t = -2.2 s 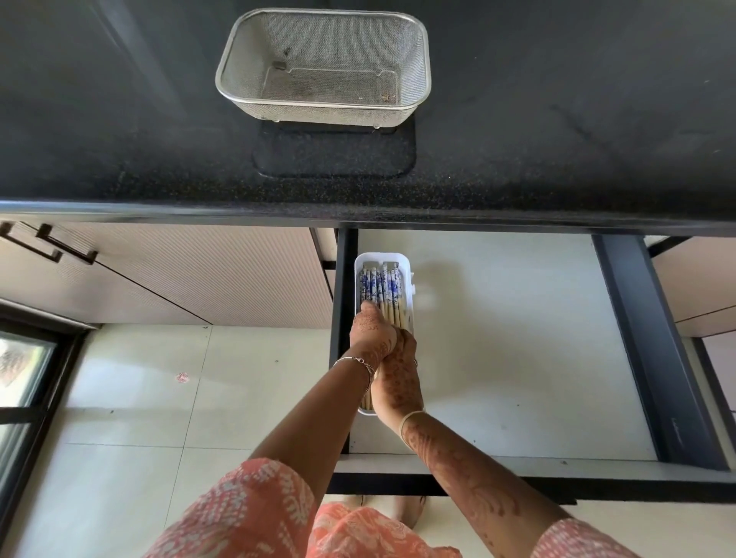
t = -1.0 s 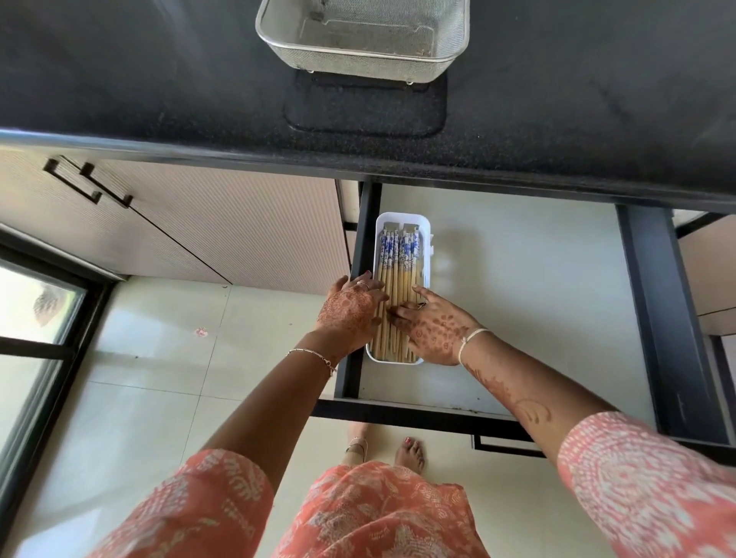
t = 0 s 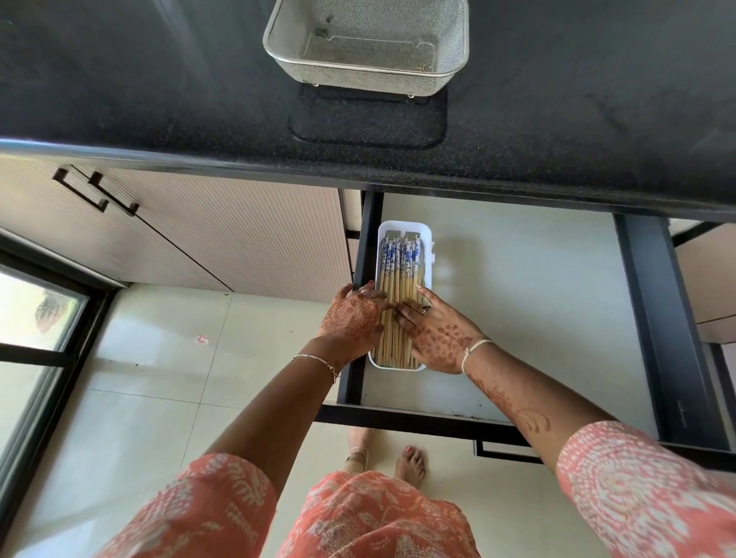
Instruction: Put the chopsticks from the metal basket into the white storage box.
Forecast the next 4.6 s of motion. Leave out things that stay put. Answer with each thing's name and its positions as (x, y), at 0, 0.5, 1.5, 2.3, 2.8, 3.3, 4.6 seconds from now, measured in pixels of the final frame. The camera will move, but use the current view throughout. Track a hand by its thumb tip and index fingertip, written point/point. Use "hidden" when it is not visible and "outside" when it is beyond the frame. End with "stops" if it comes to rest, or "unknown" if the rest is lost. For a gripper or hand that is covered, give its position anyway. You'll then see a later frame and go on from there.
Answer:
left hand: (382, 322)/(393, 297) (381, 323)/(392, 297) (404, 353)/(408, 294) (392, 322)/(401, 282) (391, 320)/(400, 286) (383, 318)/(393, 286) (381, 318)/(389, 287)
right hand: (408, 345)/(394, 308) (407, 353)/(389, 322) (426, 360)/(426, 351) (414, 355)/(415, 327) (415, 355)/(409, 328) (412, 357)/(401, 325) (407, 352)/(394, 321)

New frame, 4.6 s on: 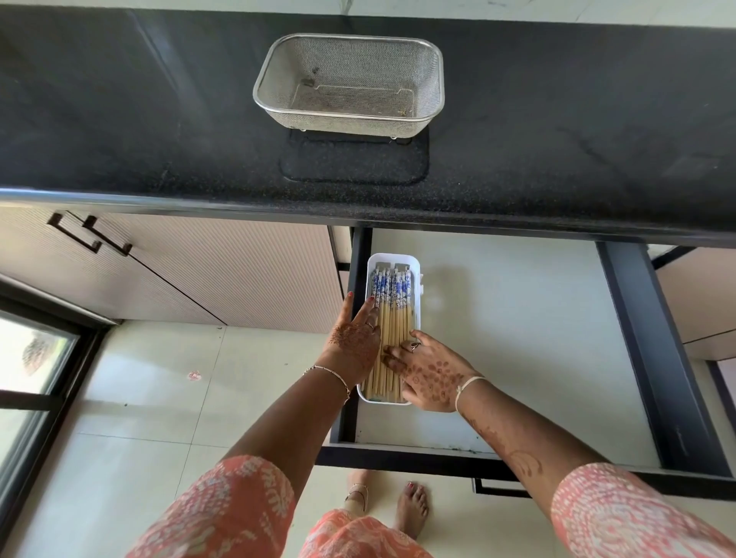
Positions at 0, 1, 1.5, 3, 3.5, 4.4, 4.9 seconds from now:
left hand: (373, 351)/(380, 318) (377, 356)/(384, 325) (376, 354)/(387, 315) (394, 359)/(392, 314) (404, 388)/(405, 317) (390, 387)/(401, 324) (393, 391)/(400, 323)
right hand: (401, 385)/(386, 353) (400, 384)/(395, 360) (406, 383)/(407, 357) (402, 358)/(406, 331) (401, 298)/(395, 267) (397, 288)/(397, 278) (407, 287)/(394, 273)

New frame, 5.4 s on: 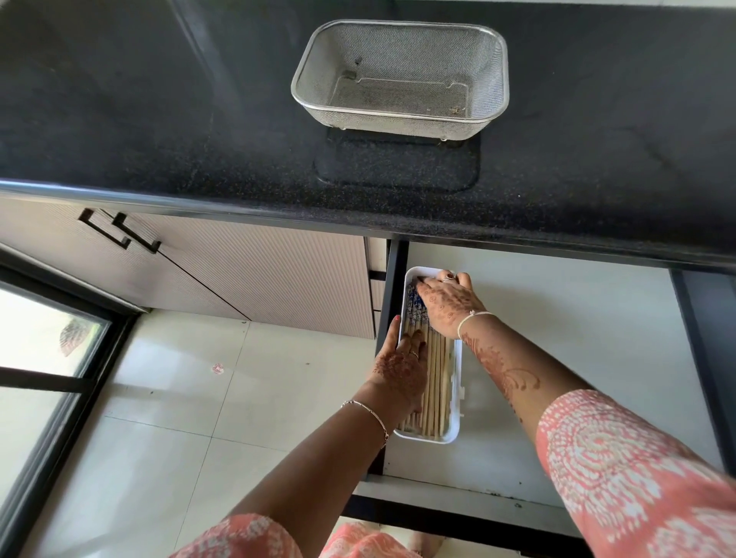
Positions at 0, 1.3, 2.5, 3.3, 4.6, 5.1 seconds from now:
bundle of wooden chopsticks with blue patterned tops: (430, 357) (431, 358) (439, 383) (428, 356) (436, 375) (436, 365)
left hand: (423, 392)/(427, 329) (427, 394)/(434, 337) (412, 426)/(425, 374) (393, 389)/(395, 359) (430, 446)/(422, 367) (458, 413)/(442, 349)
right hand: (438, 301)/(415, 282) (442, 303)/(415, 283) (438, 464)/(447, 412) (452, 392)/(471, 421) (430, 452)/(444, 390) (437, 345)/(428, 306)

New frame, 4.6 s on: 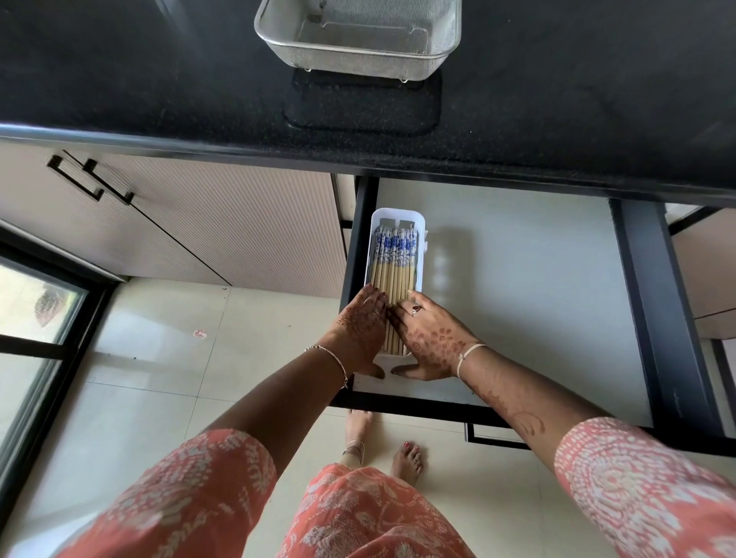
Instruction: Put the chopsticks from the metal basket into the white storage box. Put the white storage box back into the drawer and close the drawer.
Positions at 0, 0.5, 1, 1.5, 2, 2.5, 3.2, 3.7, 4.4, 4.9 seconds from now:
bundle of wooden chopsticks with blue patterned tops: (393, 288) (391, 277) (388, 273) (389, 273) (388, 274) (401, 320) (401, 320) (401, 320) hidden hidden
kitchen drawer with black rim and beige front: (507, 308) (507, 308) (507, 308) (507, 308) (507, 308) (507, 308) (515, 322) (518, 272) (500, 221) (490, 217)
left hand: (393, 362)/(387, 297) (416, 329)/(405, 279) (405, 307)/(402, 257) (401, 311)/(399, 259) (408, 305)/(399, 256) (450, 348)/(434, 319) (409, 427)/(426, 438) (411, 334)/(427, 328) (413, 204)/(419, 189) (412, 193)/(423, 178)
right hand: (393, 366)/(407, 318) (399, 275)/(393, 242) (394, 254)/(395, 230) (391, 257)/(396, 228) (419, 265)/(414, 241) (497, 333)/(495, 312) (575, 431)/(591, 436) (564, 329)/(577, 339) (550, 198)/(532, 197) (566, 180)/(525, 184)

